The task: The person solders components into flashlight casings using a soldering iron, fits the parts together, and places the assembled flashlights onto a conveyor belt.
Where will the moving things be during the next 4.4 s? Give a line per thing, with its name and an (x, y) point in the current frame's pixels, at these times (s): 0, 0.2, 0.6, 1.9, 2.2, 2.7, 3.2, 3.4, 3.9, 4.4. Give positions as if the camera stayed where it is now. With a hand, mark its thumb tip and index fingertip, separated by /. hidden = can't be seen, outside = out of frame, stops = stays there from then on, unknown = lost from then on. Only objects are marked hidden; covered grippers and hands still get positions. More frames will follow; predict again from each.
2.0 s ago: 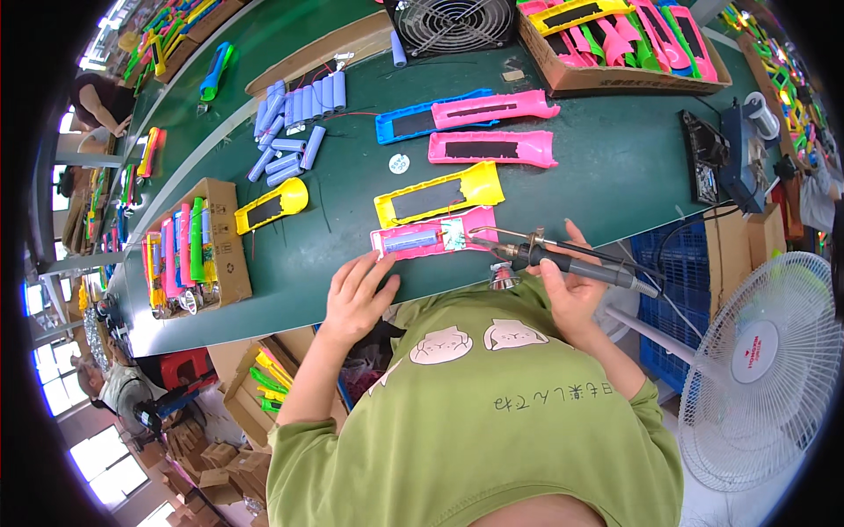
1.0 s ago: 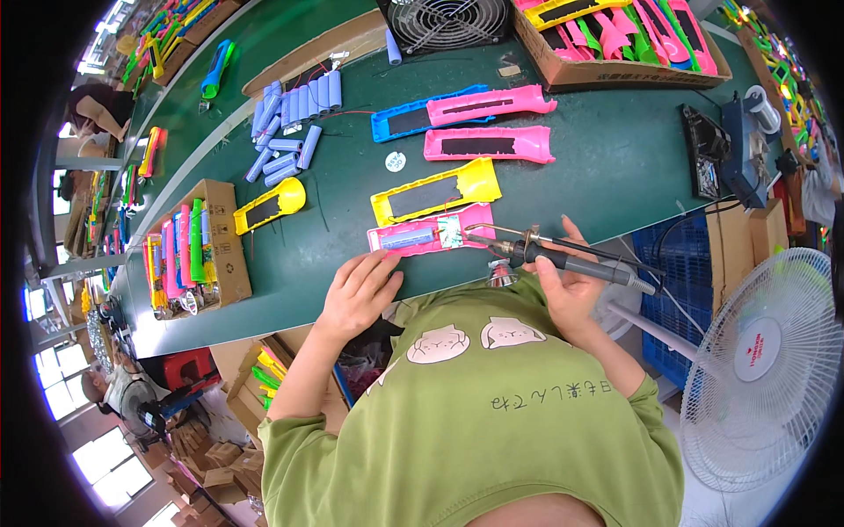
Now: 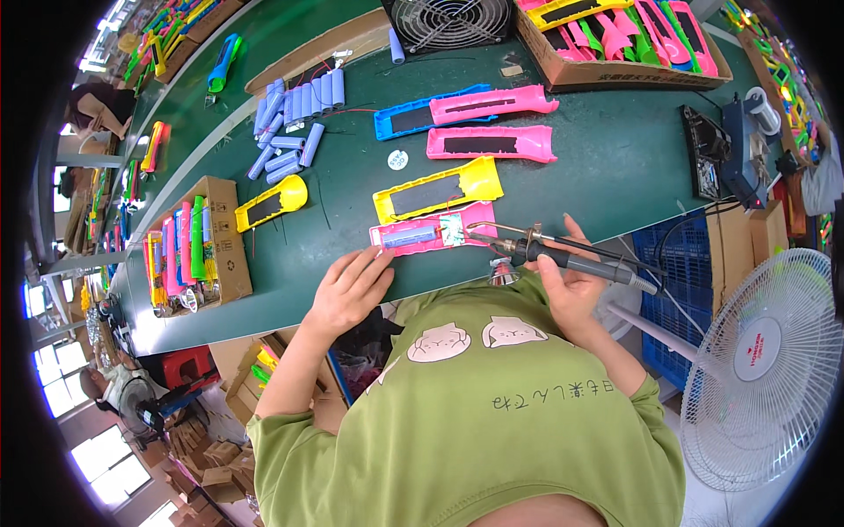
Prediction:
soldering iron: (557, 258) (555, 259) (557, 259) (563, 252) (598, 241) (562, 174) (590, 205) (586, 202) (599, 205) (596, 198)
pink casing with battery: (434, 231) (432, 230) (433, 229) (434, 232) (440, 229) (441, 238) (360, 5) outside outside outside
yellow casing with solar panel: (438, 192) (438, 192) (438, 192) (438, 192) (438, 192) (426, 220) outside outside outside outside
pink casing with solar panel: (489, 145) (489, 145) (489, 145) (489, 145) (489, 145) (489, 145) (520, 167) (508, 170) (515, 170) (518, 171)
left hand: (377, 284)/(389, 271) (392, 272)/(408, 255) (436, 254)/(441, 242) (439, 261)/(448, 246) (413, 232)/(415, 213) (391, 252)/(377, 236) (325, 57)/(293, 43) outside (211, 128)/(212, 131) (186, 219)/(182, 214)
right hand: (537, 261)/(543, 245) (537, 261)/(541, 241) (536, 263)/(541, 242) (543, 256)/(548, 237) (582, 240)/(590, 224) (541, 180)/(559, 149) (556, 209)/(576, 181) (555, 210)/(578, 183) (571, 210)/(586, 174) (559, 206)/(592, 178)

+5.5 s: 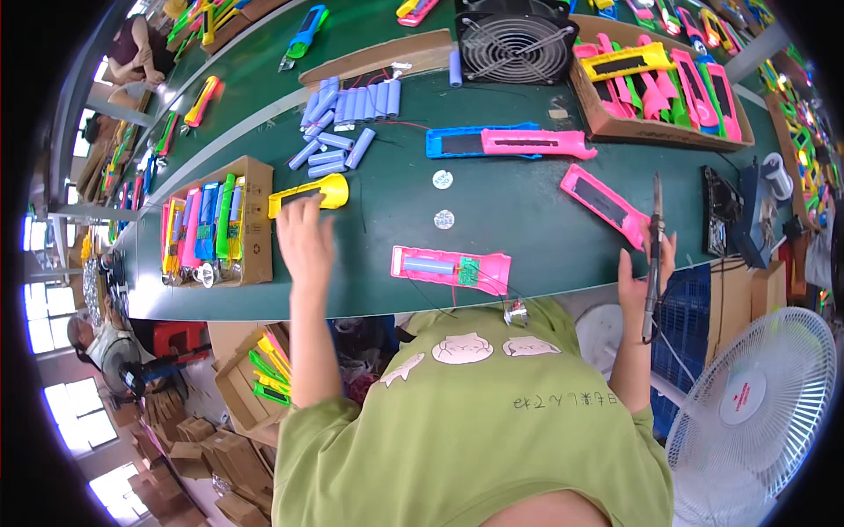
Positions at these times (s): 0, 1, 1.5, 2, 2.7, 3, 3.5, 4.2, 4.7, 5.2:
soldering iron: (654, 260) (528, 252) (543, 276) (537, 237) (542, 243) (561, 269) (559, 264) (539, 262) (585, 248) (570, 247)
pink casing with battery: (451, 269) (460, 270) (470, 279) stops
yellow casing with solar panel: (307, 198) (473, 223) (486, 245) (482, 245) (480, 245) (485, 245) (492, 242) (472, 244) stops
left hand: (335, 221)/(330, 213) (484, 273)/(486, 267) (424, 237)/(428, 231) (436, 242)/(437, 242) (435, 240)/(435, 242) (432, 241)/(433, 243) (455, 256)/(458, 247) (471, 255)/(478, 250) (474, 250)/(475, 247) (474, 248)/(473, 247)
right hand: (625, 249)/(658, 233) (521, 261)/(519, 230) (531, 280)/(534, 257) (522, 239)/(519, 231) (527, 244)/(525, 236) (543, 270)/(553, 253) (531, 272)/(550, 241) (521, 272)/(532, 238) (572, 255)/(575, 237) (550, 251)/(551, 239)

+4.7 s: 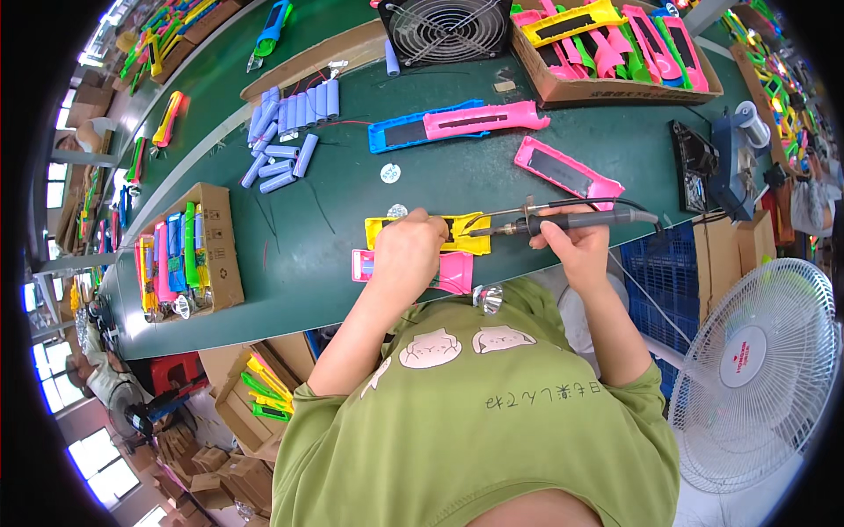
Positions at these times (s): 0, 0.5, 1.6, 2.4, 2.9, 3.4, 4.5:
soldering iron: (554, 223) (539, 223) (480, 259) (516, 249) (549, 265) (544, 266) (559, 265)
pink casing with battery: (435, 270) (435, 270) (435, 270) (422, 255) (429, 243) stops
yellow casing with solar panel: (435, 233) (435, 232) (437, 230) (436, 203) stops
left hand: (439, 237)/(439, 234) (438, 235)/(437, 234) (439, 236)/(435, 232) (447, 262)/(447, 256) (435, 256)/(431, 252) (432, 259)/(430, 256) (389, 292)/(405, 277)
right hand: (540, 231)/(542, 212) (517, 230)/(518, 216) (460, 295)/(468, 236) (483, 275)/(487, 230) (529, 270)/(539, 251) (520, 268)/(529, 250) (537, 267)/(545, 247)

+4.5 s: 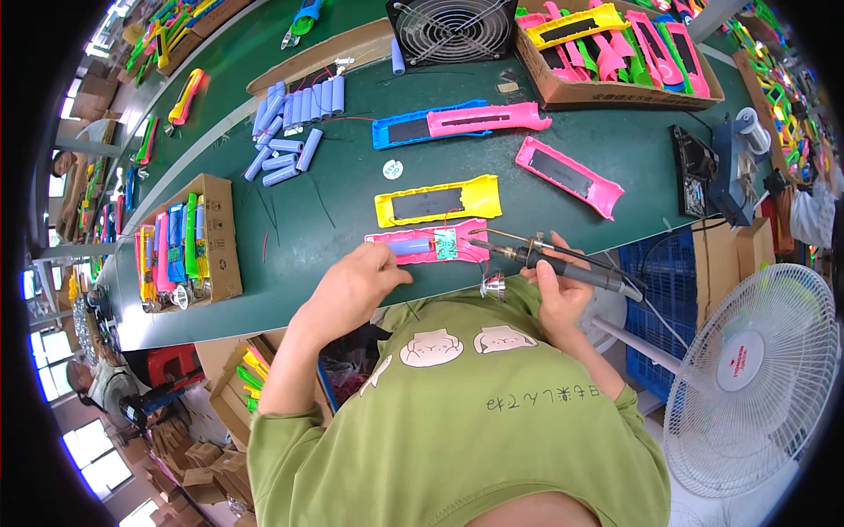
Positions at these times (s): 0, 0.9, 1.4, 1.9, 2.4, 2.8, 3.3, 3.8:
soldering iron: (557, 266) (549, 273) (544, 272) (575, 264) (621, 230) (621, 204) (607, 214) (606, 211)
pink casing with battery: (429, 245) (431, 243) (430, 242) (433, 240) (431, 248) (450, 241) outside outside
yellow casing with solar panel: (438, 202) (438, 202) (438, 202) (438, 202) (434, 208) (434, 218) outside outside
pink casing with solar panel: (568, 177) (568, 177) (568, 177) (568, 177) (568, 177) (564, 172) (555, 171) (550, 168)
left hand: (388, 288)/(404, 274) (434, 268)/(441, 260) (434, 269)/(440, 262) (436, 267)/(443, 259) (379, 216)/(385, 192) (415, 263)/(389, 249) outside (393, 13)/(367, 3)
right hand: (535, 268)/(544, 249) (525, 274)/(532, 258) (521, 273)/(526, 260) (550, 263)/(561, 243) (586, 217)/(615, 196) (587, 202)/(619, 174) (581, 214)/(608, 189) (582, 215)/(606, 188)

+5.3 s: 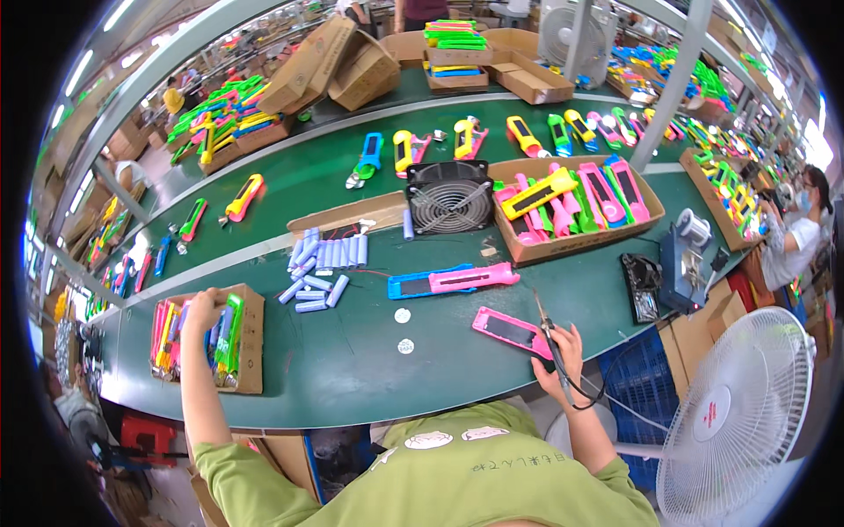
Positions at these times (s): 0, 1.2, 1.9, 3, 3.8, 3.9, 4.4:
soldering iron: (555, 353) (551, 357) (555, 353) (522, 378) (498, 349) (498, 348) (515, 356)
pink casing with solar panel: (514, 333) (515, 333) (518, 326) (460, 352) (449, 355) stops
green casing with battery: (229, 332) (278, 320) (447, 361) (443, 381) stops
left hand: (220, 305)/(224, 289) (248, 311)/(241, 296) (438, 373)/(442, 365) (412, 352)/(414, 349) (419, 356)/(420, 356) stops
right hand: (537, 360)/(553, 332) (538, 356)/(547, 338) (547, 352)/(551, 338) (497, 373)/(502, 359) (484, 350)/(484, 344) (483, 350)/(483, 344) (501, 358)/(503, 349)

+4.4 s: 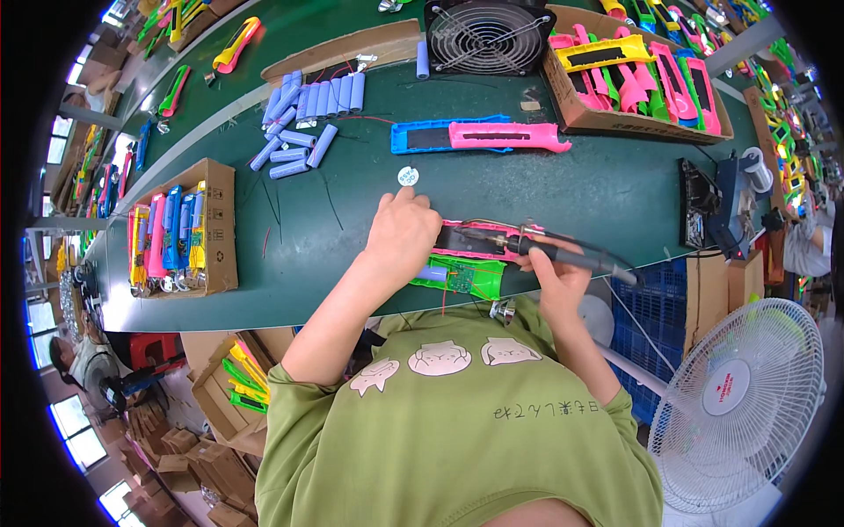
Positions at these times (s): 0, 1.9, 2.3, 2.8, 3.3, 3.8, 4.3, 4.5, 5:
soldering iron: (547, 252) (586, 267) (562, 244) (563, 250) (500, 271) (523, 243) (544, 269) (554, 298) (561, 284)
pink casing with solar panel: (468, 240) (465, 233) (463, 237) (463, 234) (462, 228) (461, 207) stops
green casing with battery: (451, 274) (451, 274) (451, 274) (451, 274) (451, 274) (452, 247) (454, 249) (451, 242) (452, 249)
left hand: (422, 232)/(424, 235) (458, 237)/(460, 235) (455, 240)/(457, 240) (456, 239)/(457, 238) (456, 236)/(457, 234) (451, 279)/(464, 267) (466, 259)/(469, 251) (463, 258)/(465, 251) (452, 260)/(450, 256)
right hand: (530, 251)/(532, 239) (547, 265)/(561, 244) (545, 245)/(549, 232) (546, 252)/(549, 240) (469, 298)/(493, 244) (492, 269)/(507, 222) (512, 283)/(535, 258) (529, 293)/(543, 279) (541, 283)/(553, 268)

